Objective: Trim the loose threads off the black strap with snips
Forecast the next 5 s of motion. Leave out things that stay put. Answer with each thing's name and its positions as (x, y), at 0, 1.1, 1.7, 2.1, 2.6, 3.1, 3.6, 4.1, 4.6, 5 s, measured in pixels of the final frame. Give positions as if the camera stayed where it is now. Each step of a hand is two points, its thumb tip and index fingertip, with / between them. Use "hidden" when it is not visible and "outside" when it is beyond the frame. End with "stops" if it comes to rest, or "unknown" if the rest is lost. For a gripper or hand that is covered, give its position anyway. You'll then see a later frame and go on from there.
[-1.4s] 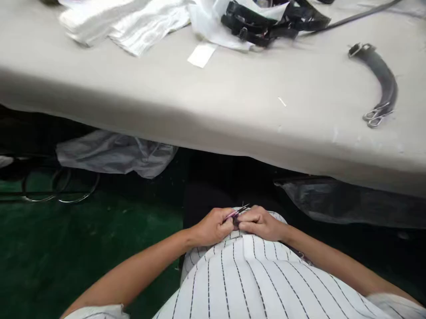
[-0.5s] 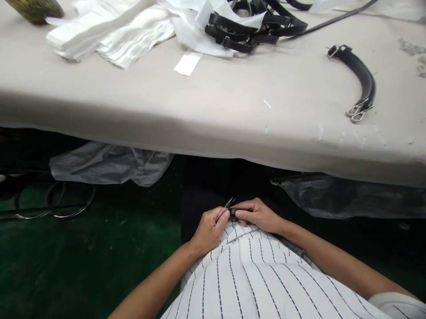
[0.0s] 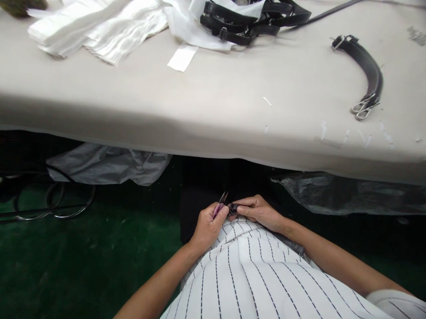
purple thread snips: (219, 206) (226, 217) (227, 216) (227, 216) (222, 210) (229, 214) (230, 218) (228, 220) (225, 210) (220, 210)
black strap with buckle: (234, 208) (240, 206) (239, 209) (239, 210) (241, 214) (233, 222) (232, 228) (236, 229) (232, 216) (229, 226)
left hand: (227, 208)/(226, 216) (229, 221)/(232, 221) (229, 222)/(232, 221) (231, 223)/(234, 221) (234, 215)/(229, 204) (227, 222)/(229, 225) (228, 227)/(228, 233) (234, 226)/(226, 234) (226, 217)/(230, 206) (222, 215)/(225, 224)
right hand: (237, 208)/(228, 205) (241, 208)/(234, 200) (241, 211)/(233, 204) (240, 213)/(232, 204) (236, 217)/(231, 217) (234, 227)/(243, 234) (237, 235)/(251, 236) (240, 232)/(253, 237) (228, 219)/(235, 230) (232, 234)/(244, 241)

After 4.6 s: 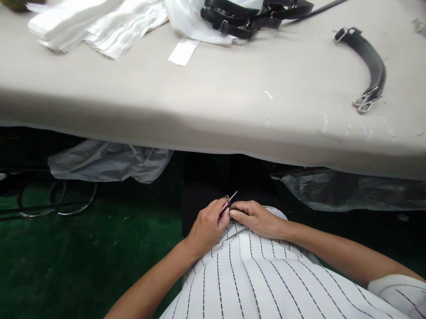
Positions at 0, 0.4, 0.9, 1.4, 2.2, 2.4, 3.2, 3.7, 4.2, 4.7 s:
purple thread snips: (226, 205) (221, 205) (214, 200) (218, 200) (219, 194) (219, 194) (226, 190) (224, 193) (223, 194) (228, 199)
black strap with buckle: (233, 210) (230, 220) (229, 209) (232, 201) (242, 199) (245, 202) (242, 200) (243, 199) (242, 200) (247, 200)
left hand: (228, 211)/(231, 201) (224, 209)/(226, 218) (219, 204)/(221, 213) (225, 204)/(221, 213) (230, 197)/(229, 195) (231, 198)/(229, 198) (236, 196)/(232, 202) (235, 196)/(235, 199) (234, 198)/(232, 200) (237, 201)/(238, 195)
right hand: (230, 213)/(237, 223) (234, 228)/(245, 235) (235, 213)/(232, 218) (232, 206)/(227, 209) (238, 201)/(230, 204) (238, 203)/(231, 205) (247, 202)/(239, 207) (244, 200)/(237, 199) stops

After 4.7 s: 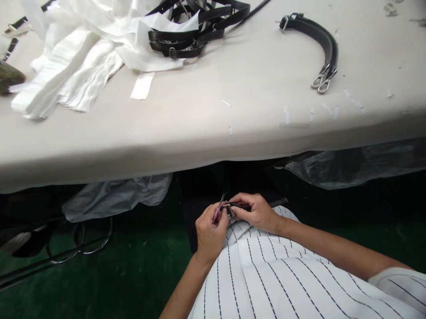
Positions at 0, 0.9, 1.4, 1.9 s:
purple thread snips: (218, 210) (215, 201) (213, 205) (207, 202)
black strap with buckle: (236, 206) (227, 210) (227, 206) (228, 205)
left hand: (227, 211)/(228, 203) (224, 205)/(223, 211) (221, 205)/(222, 209) (220, 202)/(217, 204)

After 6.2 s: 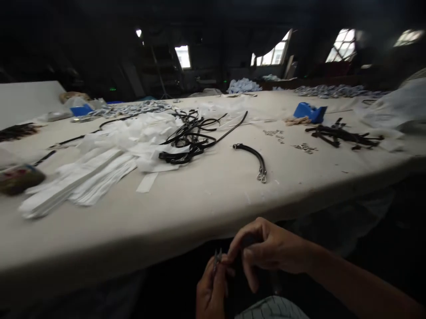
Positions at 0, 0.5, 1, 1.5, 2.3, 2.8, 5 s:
purple thread snips: (217, 262) (184, 304) (190, 276) (191, 273) (169, 274) (199, 251) hidden
black strap with buckle: hidden (199, 270) (201, 267) (200, 274) (207, 247) (233, 252) hidden
left hand: (224, 266)/(230, 263) (193, 306)/(204, 298) (197, 285)/(205, 289) (200, 286)/(202, 283) (179, 274)/(185, 271) (210, 252)/(216, 261) unknown
right hand: (245, 251)/(231, 257) (189, 229)/(182, 227) (203, 219)/(190, 225) (208, 226)/(196, 229) (224, 271)/(213, 267) (247, 264)/(232, 228) unknown

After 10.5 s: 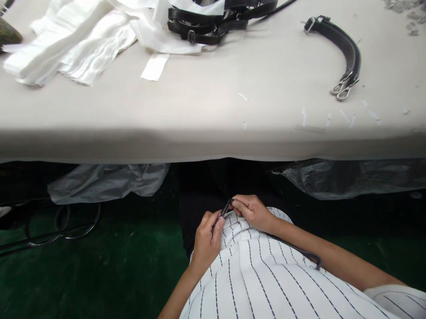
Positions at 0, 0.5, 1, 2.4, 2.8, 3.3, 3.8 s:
purple thread snips: (222, 213) (223, 216) (224, 217) (222, 222) (219, 216) (224, 215) (229, 218)
black strap with buckle: (276, 238) (278, 234) (279, 234) (283, 240) (285, 239) (239, 210) (287, 243)
left hand: (222, 220)/(226, 212) (224, 223)/(227, 215) (224, 223)/(228, 216) (226, 222)/(232, 225) (225, 219)/(226, 213) (226, 217)/(229, 217) (229, 226)/(233, 230)
right hand: (233, 201)/(238, 213) (232, 204)/(236, 217) (232, 207)/(232, 217) (230, 214)/(236, 224) (232, 213)/(235, 225) (232, 212)/(233, 212) (233, 222)/(237, 230)

